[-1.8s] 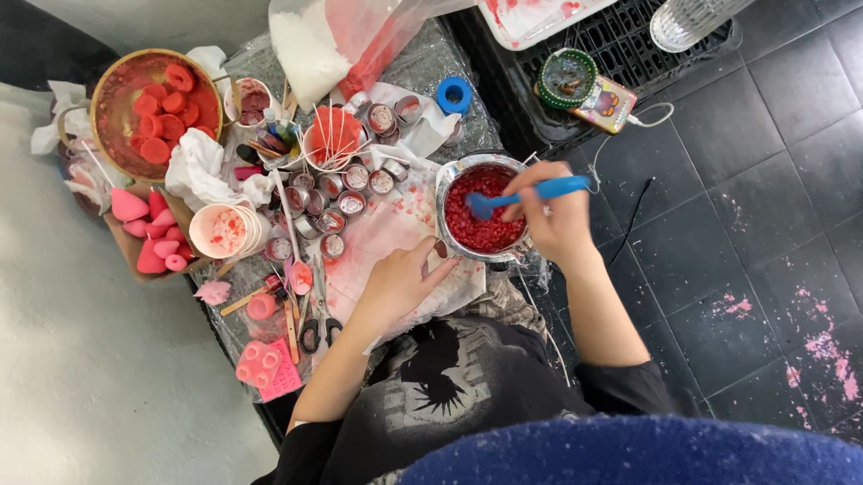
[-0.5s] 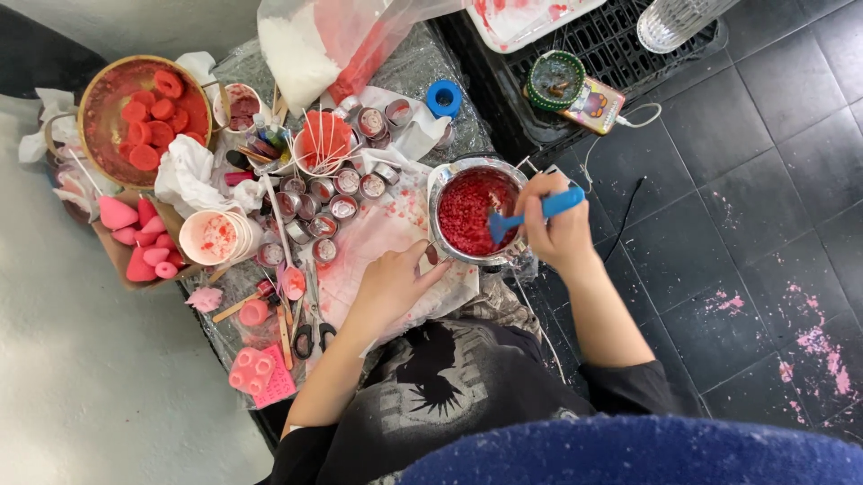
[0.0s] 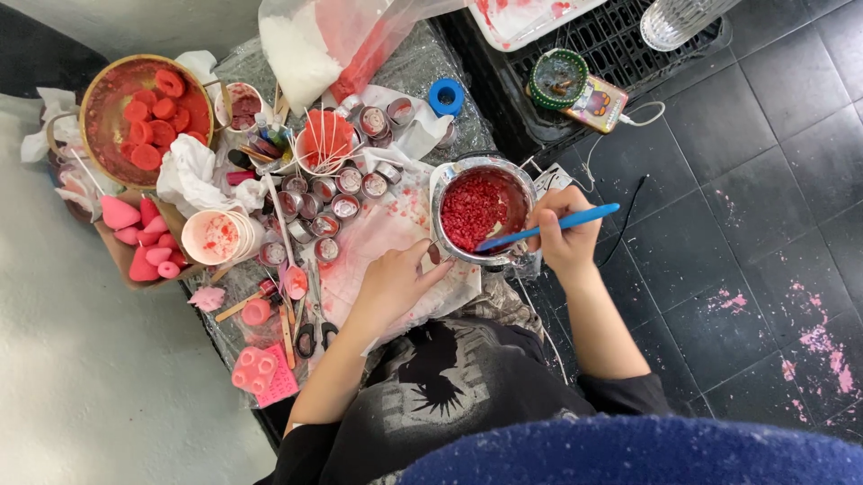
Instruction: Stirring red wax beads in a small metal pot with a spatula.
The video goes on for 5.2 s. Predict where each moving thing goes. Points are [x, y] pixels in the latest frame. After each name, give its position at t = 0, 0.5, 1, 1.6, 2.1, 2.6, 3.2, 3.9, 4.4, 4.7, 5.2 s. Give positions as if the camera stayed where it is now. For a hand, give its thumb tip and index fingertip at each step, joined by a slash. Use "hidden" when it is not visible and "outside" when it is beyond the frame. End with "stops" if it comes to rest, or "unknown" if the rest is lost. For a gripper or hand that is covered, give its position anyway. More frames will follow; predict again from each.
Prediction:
blue spatula: [546, 228] [537, 220] [560, 201] [543, 203] [551, 214] stops
small dark glass bottle: hidden hidden hidden hidden hidden hidden hidden [314, 216] [461, 225] [468, 218] [465, 211]
left hand: [450, 267]/[430, 256] [451, 267]/[430, 254] [440, 253]/[425, 229] [435, 260]/[416, 219] [274, 260]/[269, 256] [293, 185]/[300, 187] [286, 173]/[289, 176] [332, 214]/[324, 193] [453, 252]/[449, 224] [466, 241]/[464, 213] [470, 230]/[464, 204]
right hand: [546, 207]/[547, 215] [533, 201]/[525, 213] [569, 177]/[563, 184] [540, 195]/[560, 195] [519, 184]/[491, 151] [426, 217]/[415, 200] [440, 208]/[430, 201] [422, 230]/[412, 204] [487, 214]/[488, 209] [486, 220]/[494, 214] [490, 216]/[485, 199]

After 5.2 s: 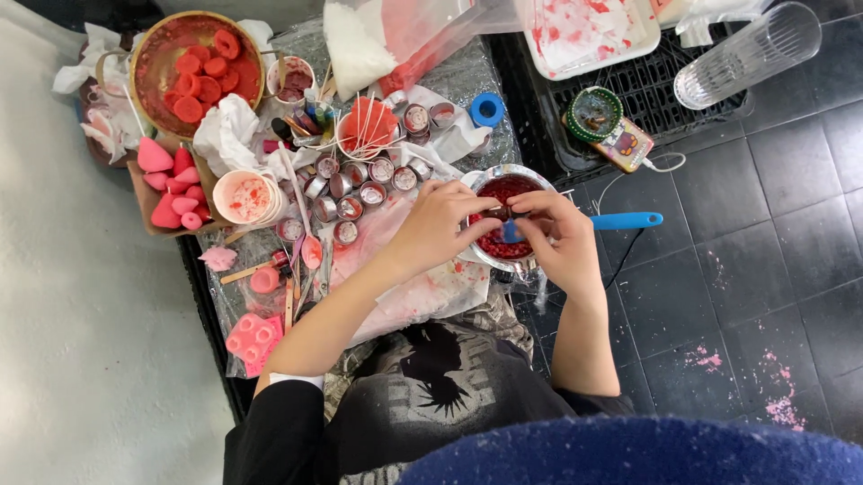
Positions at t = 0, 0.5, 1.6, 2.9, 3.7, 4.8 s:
small dark glass bottle: [496, 213] [503, 223] [508, 214] [525, 209] [534, 195] [559, 224]
small black bottle cap: [514, 212] [518, 221] [511, 202] [451, 207] stops
left hand: [498, 232]/[495, 207] [492, 227]/[502, 224] [500, 225]/[496, 197] [451, 220]/[451, 197] stops
right hand: [520, 221]/[519, 204] [524, 223]/[524, 220] [512, 223]/[517, 200] [502, 210]/[525, 205] [512, 197]/[537, 198] [539, 226]/[564, 223]

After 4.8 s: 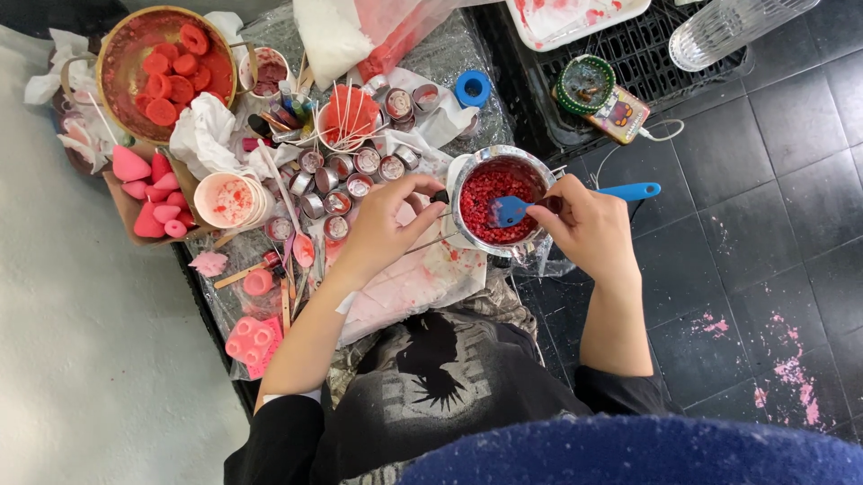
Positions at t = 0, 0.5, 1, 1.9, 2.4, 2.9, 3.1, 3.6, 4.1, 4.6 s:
small dark glass bottle: [550, 205] [541, 189] [520, 197] [504, 207] [499, 208] [489, 202] [485, 208] [290, 175] [281, 208] [281, 208]
small black bottle cap: [440, 197] [450, 199] [474, 197] [480, 206] [481, 208] [469, 205] [471, 209] [373, 216] [282, 222] [282, 222]
left hand: [442, 210]/[438, 188] [452, 214]/[448, 191] [475, 212]/[473, 192] [481, 218]/[482, 202] [484, 221]/[480, 204] [472, 222]/[466, 206] [469, 222]/[462, 207] [300, 183]/[282, 177] [409, 236]/[403, 212] [442, 253]/[440, 220]
right hand: [529, 208]/[555, 203] [538, 195]/[539, 177] [519, 205]/[520, 185] [504, 219]/[510, 200] [506, 206]/[504, 212] [489, 215]/[495, 186] [487, 201]/[492, 197] [531, 178]/[554, 134] [552, 181]/[561, 171] [603, 197]/[591, 195]

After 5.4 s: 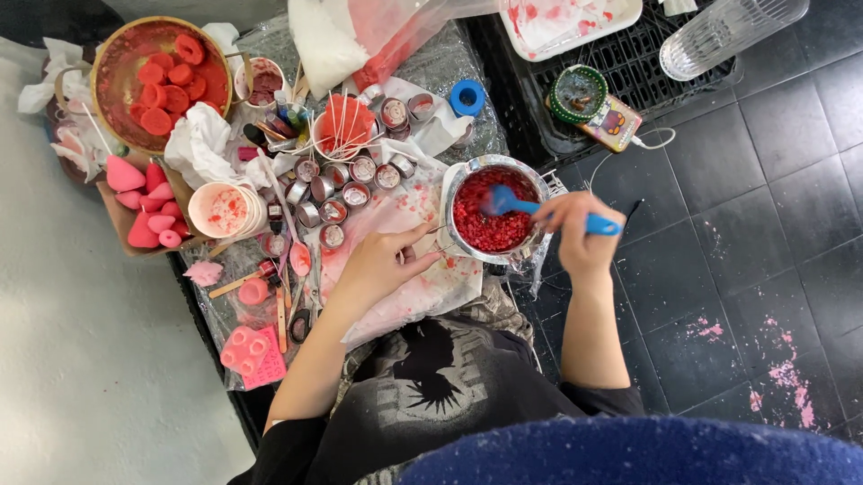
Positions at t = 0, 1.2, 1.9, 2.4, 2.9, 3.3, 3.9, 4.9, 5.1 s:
blue spatula: [550, 213] [549, 220] [557, 208] [553, 201] [575, 199] [550, 197] [568, 205] [560, 193] [567, 197]
right hand: [576, 197]/[556, 223] [575, 202]/[552, 219] [577, 188]/[559, 208] [575, 179]/[555, 197] [591, 174]/[574, 194] [546, 209]/[551, 197] [586, 184]/[575, 195] [571, 169]/[560, 186] [578, 170]/[561, 191]

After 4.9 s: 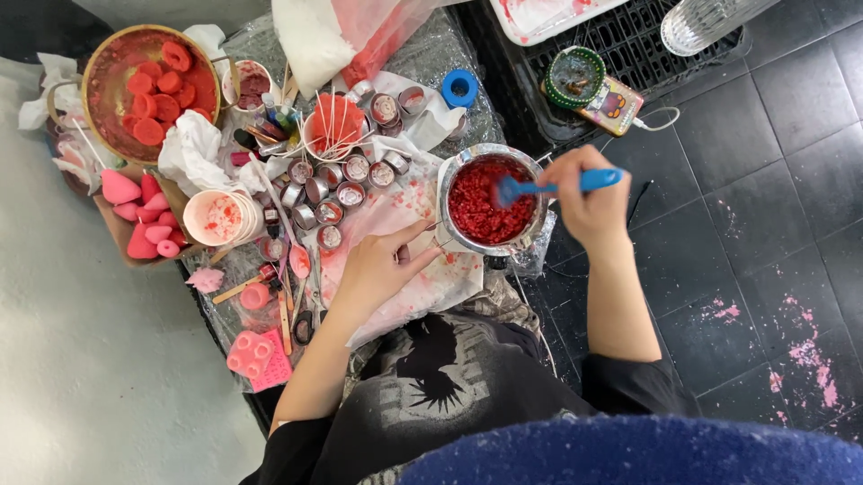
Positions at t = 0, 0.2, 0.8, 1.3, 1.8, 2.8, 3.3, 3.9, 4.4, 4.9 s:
blue spatula: [557, 185] [564, 189] [542, 187] [538, 210] [553, 215] [499, 186] [533, 191] [570, 207] [549, 214] [539, 205]
right hand: [567, 160]/[556, 177] [574, 160]/[557, 182] [537, 198]/[538, 185] [543, 195]/[546, 200] [543, 205]/[571, 198] [497, 194]/[498, 192] [523, 202]/[533, 189] [562, 193]/[564, 197] [541, 205]/[538, 209] [524, 212]/[521, 202]

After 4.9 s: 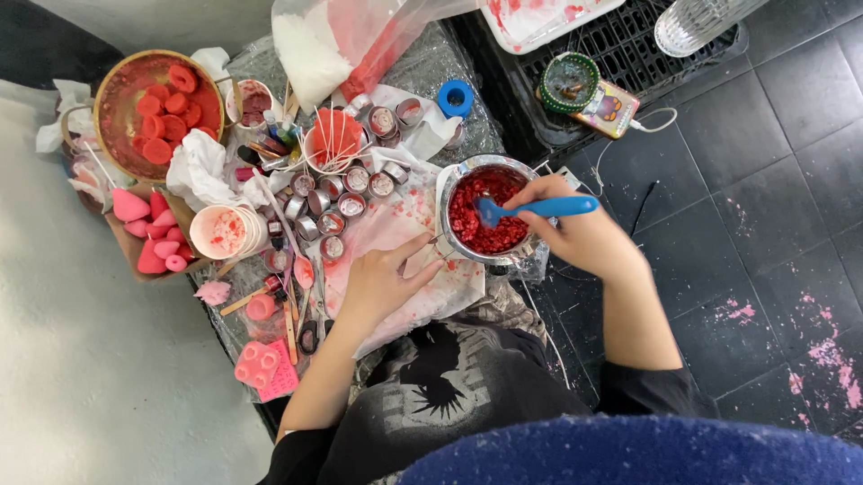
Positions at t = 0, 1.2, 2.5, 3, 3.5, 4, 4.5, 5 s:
blue spatula: [534, 209] [541, 205] [539, 190] [538, 188] [521, 193] [546, 180] [514, 199] [520, 182]
right hand: [520, 216]/[517, 206] [532, 198]/[534, 203] [532, 175]/[523, 180] [528, 172]/[519, 181] [505, 187]/[505, 191] [522, 177]/[527, 173] [497, 203]/[489, 192] [507, 190]/[500, 186]

